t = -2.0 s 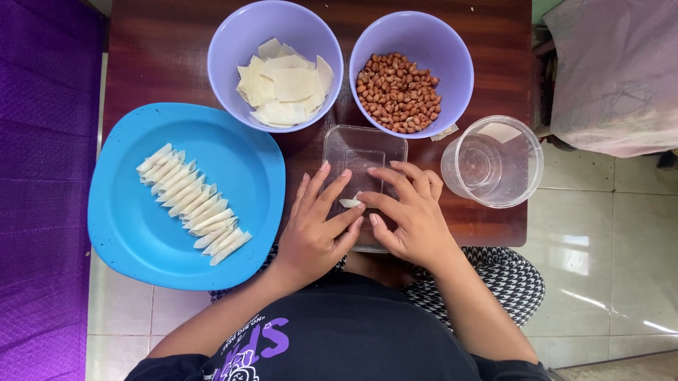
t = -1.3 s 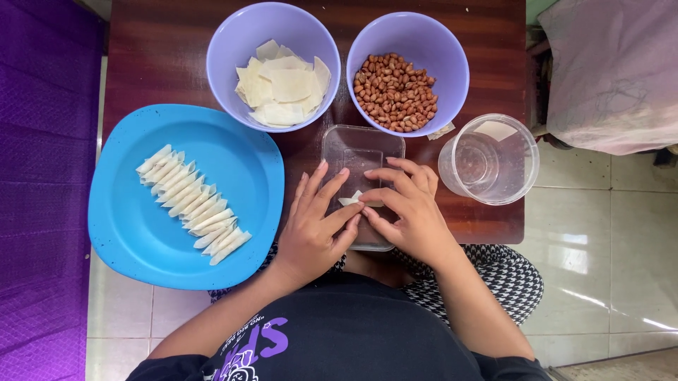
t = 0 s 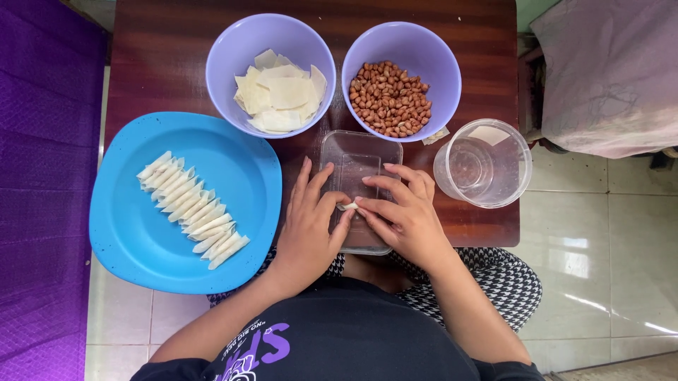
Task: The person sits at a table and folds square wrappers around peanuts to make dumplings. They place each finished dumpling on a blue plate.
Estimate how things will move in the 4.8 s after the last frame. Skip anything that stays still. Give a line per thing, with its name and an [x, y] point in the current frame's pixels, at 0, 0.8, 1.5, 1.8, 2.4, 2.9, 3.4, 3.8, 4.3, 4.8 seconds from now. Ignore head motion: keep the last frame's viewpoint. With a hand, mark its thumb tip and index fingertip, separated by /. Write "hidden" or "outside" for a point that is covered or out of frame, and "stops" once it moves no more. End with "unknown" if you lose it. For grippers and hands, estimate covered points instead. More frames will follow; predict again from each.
white rolled dumpling wrapper: [349, 206] [354, 211] [359, 221] [372, 234] [351, 250] [340, 253] [265, 279] [211, 279] [151, 227] [133, 181]
left hand: [351, 211]/[345, 204] [357, 215]/[353, 202] [361, 231]/[362, 223] [368, 241]/[367, 232] [367, 259]/[367, 244] [352, 263]/[352, 247] [265, 293]/[262, 270] [210, 291]/[203, 278] [145, 234]/[143, 222] [127, 187]/[126, 185]
right hand: [360, 208]/[357, 203] [360, 213]/[357, 207] [366, 226]/[360, 231] [379, 235]/[367, 232] [370, 261]/[362, 253] [357, 257]/[356, 253] [278, 282]/[273, 271] [220, 284]/[213, 276] [167, 224]/[159, 223] [135, 178]/[129, 177]

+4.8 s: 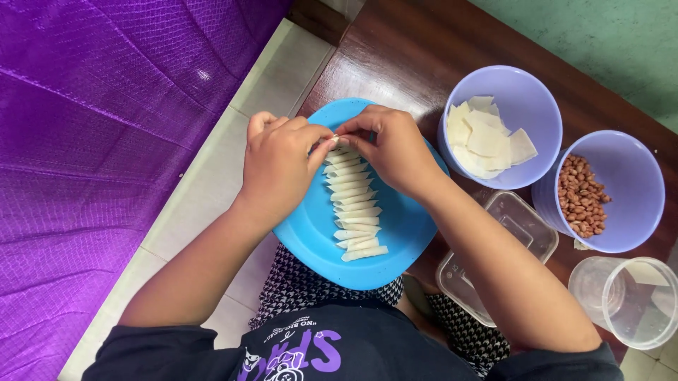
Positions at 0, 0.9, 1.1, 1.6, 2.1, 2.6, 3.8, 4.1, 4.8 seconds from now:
white rolled dumpling wrapper: [338, 140] [334, 138] [334, 136] [334, 141] hidden hidden hidden hidden [363, 138]
white square dumpling wrapper: hidden hidden hidden hidden hidden [460, 124] [513, 134] [506, 129] [503, 285]
left hand: [329, 142]/[330, 140] [324, 136]/[319, 136] [322, 144]/[322, 136] [326, 144]/[323, 138] [431, 154]/[433, 146] [444, 110]/[455, 97] [500, 127]/[496, 123] [497, 127]/[491, 125] [491, 295]/[501, 283]
right hand: [342, 139]/[337, 135] [341, 134]/[339, 135] [339, 134]/[336, 131] [338, 135]/[340, 133] [471, 142]/[471, 127] [448, 148]/[462, 108] [519, 160]/[516, 137] [525, 152]/[523, 123] [494, 299]/[492, 288]

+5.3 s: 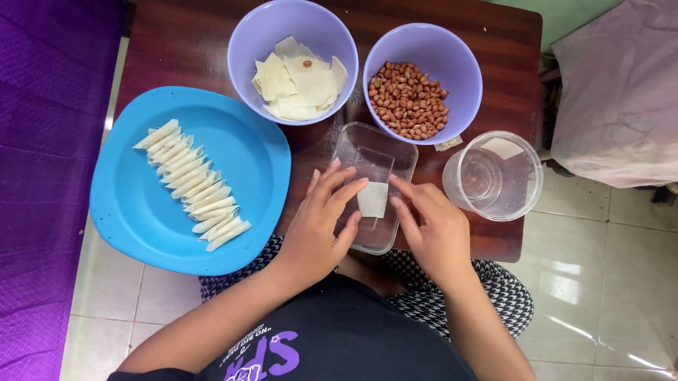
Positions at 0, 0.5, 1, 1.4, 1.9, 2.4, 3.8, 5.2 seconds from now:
white square dumpling wrapper: [372, 199] [366, 186] [367, 185] [366, 195] [366, 195] [366, 195] [373, 187] [373, 187]
left hand: [358, 211]/[365, 177] [365, 210]/[366, 172] [362, 206]/[369, 181] [371, 235]/[382, 204] [393, 101]/[385, 98] [393, 95]/[390, 97] [362, 199]/[369, 190] [364, 203]/[370, 185]
right hand: [395, 201]/[388, 179] [367, 198]/[375, 184] [371, 204]/[374, 194] [396, 211]/[399, 197] [413, 113]/[408, 107] [416, 109]/[417, 112] [373, 206]/[369, 199] [370, 202]/[373, 199]

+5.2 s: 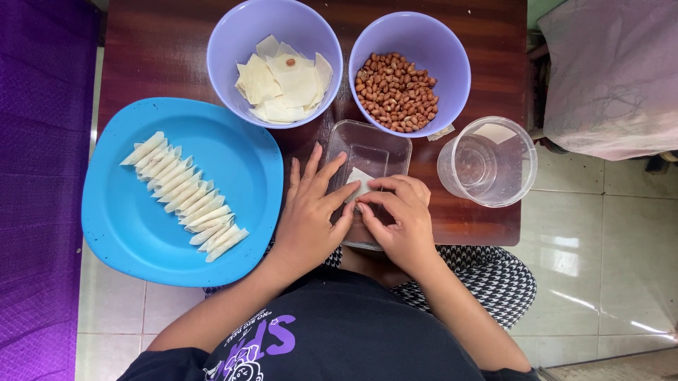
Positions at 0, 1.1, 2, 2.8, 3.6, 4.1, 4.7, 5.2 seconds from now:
left hand: [352, 203]/[357, 184] [351, 211]/[351, 201] [351, 210]/[355, 191] [354, 206]/[356, 206] [355, 207]/[356, 204] [349, 204]/[355, 196] [351, 207]/[350, 205] [352, 211]/[348, 202]

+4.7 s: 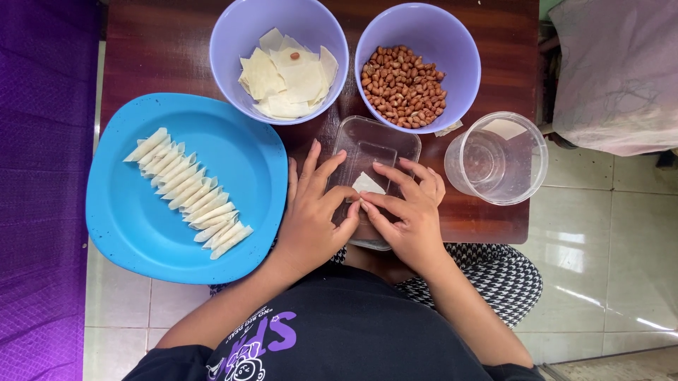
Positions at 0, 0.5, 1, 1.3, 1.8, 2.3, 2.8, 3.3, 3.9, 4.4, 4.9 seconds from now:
left hand: [355, 203]/[354, 200] [355, 207]/[351, 197] [355, 207]/[352, 194] [355, 206]/[354, 190] [356, 200]/[352, 191] [357, 199]/[353, 192] [358, 200]/[356, 180] [360, 200]/[357, 178] [358, 200]/[357, 177] [357, 197]/[356, 191] [357, 197]/[357, 191]
right hand: [363, 201]/[359, 194] [364, 202]/[361, 199] [363, 200]/[361, 195] [364, 198]/[362, 194] [364, 196]/[362, 191] [363, 194]/[362, 188] [365, 190]/[366, 185] [367, 187]/[363, 182] [366, 184]/[365, 179] [365, 195]/[364, 190] [365, 193]/[365, 188]

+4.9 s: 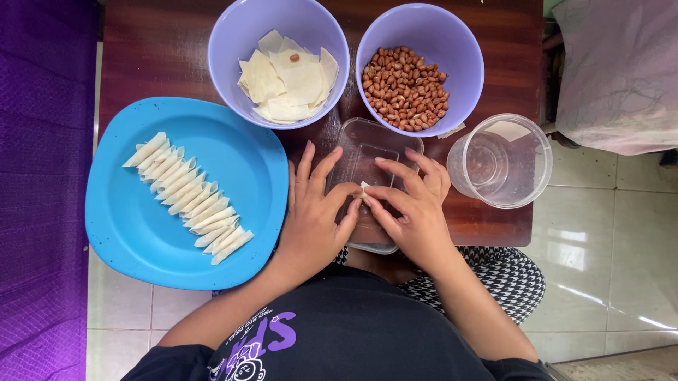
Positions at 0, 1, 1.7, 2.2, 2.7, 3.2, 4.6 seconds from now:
right hand: [364, 196]/[365, 191] [500, 169]/[485, 144] [500, 160]/[480, 132] [389, 195]/[366, 186] [371, 200]/[370, 194] stops

